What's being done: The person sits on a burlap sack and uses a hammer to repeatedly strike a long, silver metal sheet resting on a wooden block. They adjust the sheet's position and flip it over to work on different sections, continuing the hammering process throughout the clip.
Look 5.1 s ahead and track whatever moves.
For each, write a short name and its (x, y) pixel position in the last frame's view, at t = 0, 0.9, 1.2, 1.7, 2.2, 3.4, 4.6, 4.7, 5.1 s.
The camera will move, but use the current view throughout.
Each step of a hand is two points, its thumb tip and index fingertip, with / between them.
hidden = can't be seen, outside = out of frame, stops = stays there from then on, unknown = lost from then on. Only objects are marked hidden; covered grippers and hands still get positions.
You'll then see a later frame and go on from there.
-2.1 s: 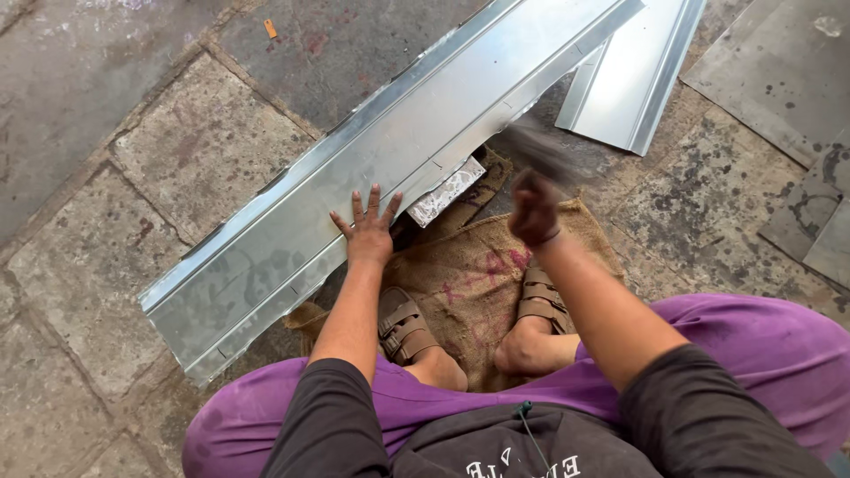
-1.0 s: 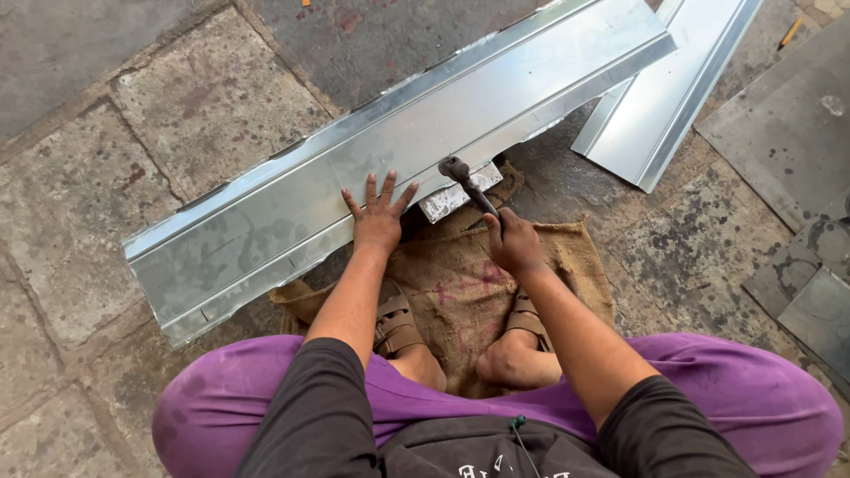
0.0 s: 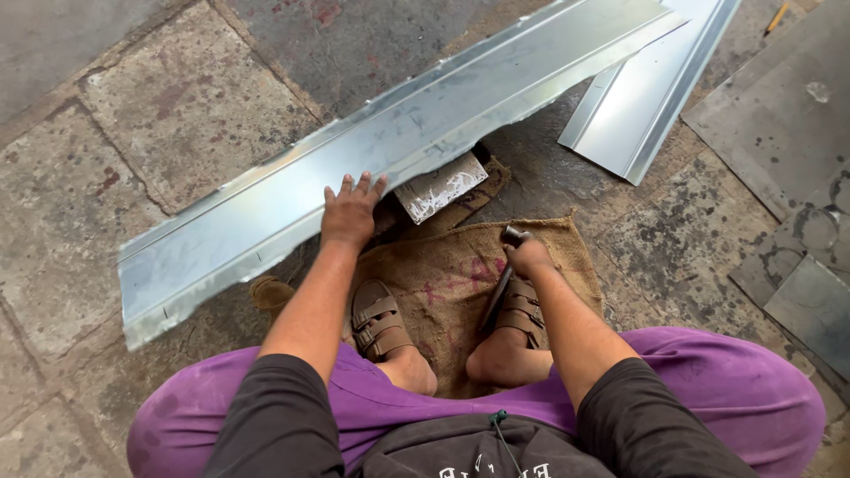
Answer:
ball-peen hammer: (505, 275) (502, 276) (486, 286) (486, 286) (486, 286) (486, 286) (491, 278) (491, 273) (501, 274)
long silver metal sheet with wavy edges: (388, 149) (231, 47) (287, 82) (276, 89) stops
long silver metal sheet: (660, 73) (660, 73) (660, 73) (660, 73) (629, 70) (530, 112) (434, 115) (433, 106) (447, 98)
left hand: (360, 199)/(383, 174) (238, 72)/(252, 71) (270, 173)/(267, 160) (284, 175)/(279, 167) (290, 172)/(287, 166) (430, 179)/(439, 187) (323, 184)/(301, 191) (323, 180)/(297, 190) (328, 176)/(309, 190)
right hand: (508, 249)/(521, 245) (510, 255)/(519, 248) (554, 223)/(559, 227) (632, 177)/(618, 184) (637, 171)/(627, 170) (463, 189)/(462, 190) (494, 254)/(499, 248) (499, 251)/(506, 245) (501, 261)/(509, 256)

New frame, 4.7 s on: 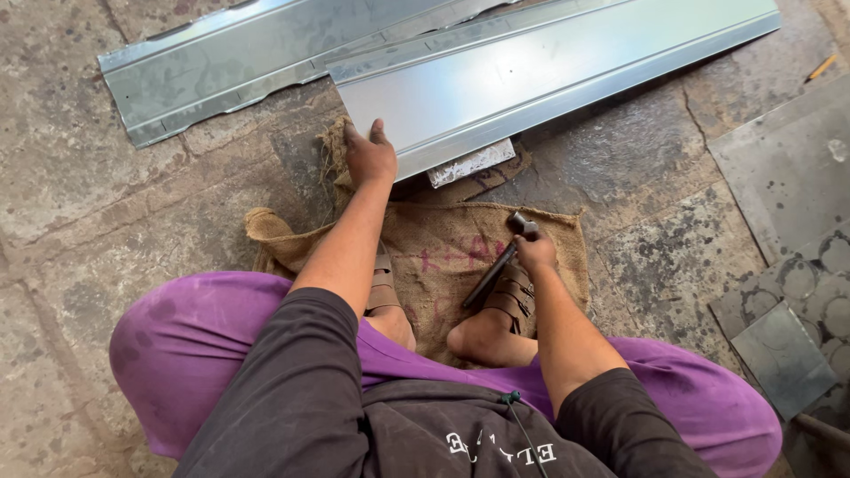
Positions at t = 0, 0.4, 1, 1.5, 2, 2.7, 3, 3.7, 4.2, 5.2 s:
ball-peen hammer: (503, 259) (510, 262) (508, 258) (519, 241) (784, 105) (752, 135) (510, 168) (559, 130) (513, 195) (693, 238)
long silver metal sheet: (558, 69) (570, 67) (555, 69) (553, 71) (555, 71) (562, 72) (570, 72) (559, 90) (567, 89) (557, 81)
left hand: (379, 123)/(344, 127) (385, 120)/(356, 130) (378, 122)/(338, 123) (381, 127)/(349, 127) (388, 130)/(352, 132) (390, 132)/(358, 132) stops
right hand: (517, 239)/(523, 235) (513, 250)/(521, 247) (504, 250)/(514, 241) (519, 225)/(531, 214) (797, 109)/(787, 97) (664, 172)/(642, 178) (512, 182)/(515, 191) (567, 176)/(562, 180) (524, 196)/(528, 196) (647, 207)/(615, 191)

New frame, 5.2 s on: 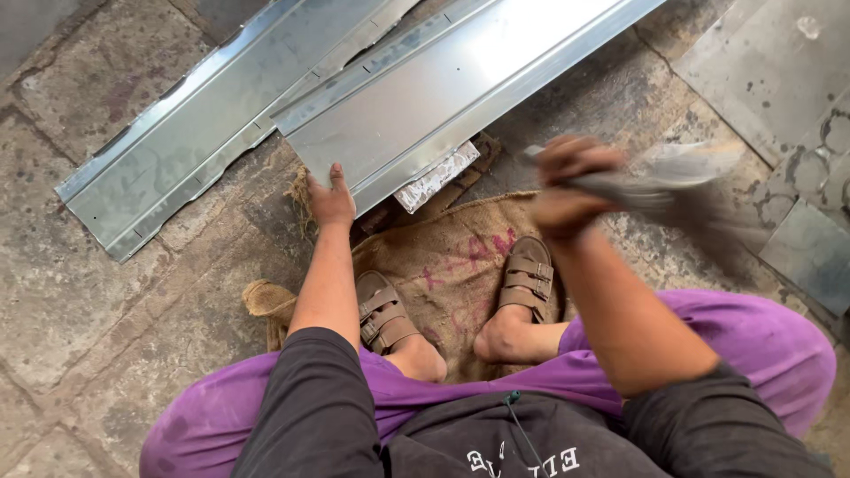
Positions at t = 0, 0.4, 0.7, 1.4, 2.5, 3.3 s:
ball-peen hammer: (651, 202) (555, 113) (456, 181) (559, 138) (520, 176) (588, 158)
long silver metal sheet: (478, 69) (473, 72) (466, 69) (460, 71) (520, 59) (538, 113)
left hand: (337, 163)/(306, 169) (338, 160)/(306, 168) (333, 159)/(303, 164) (327, 161)/(310, 163) (335, 179)/(328, 205) (366, 250)/(350, 257)
right hand: (596, 182)/(563, 172) (550, 167)/(526, 183) (472, 194)/(480, 208) (539, 176)/(517, 174) (528, 188)/(525, 216) (581, 157)/(564, 182)

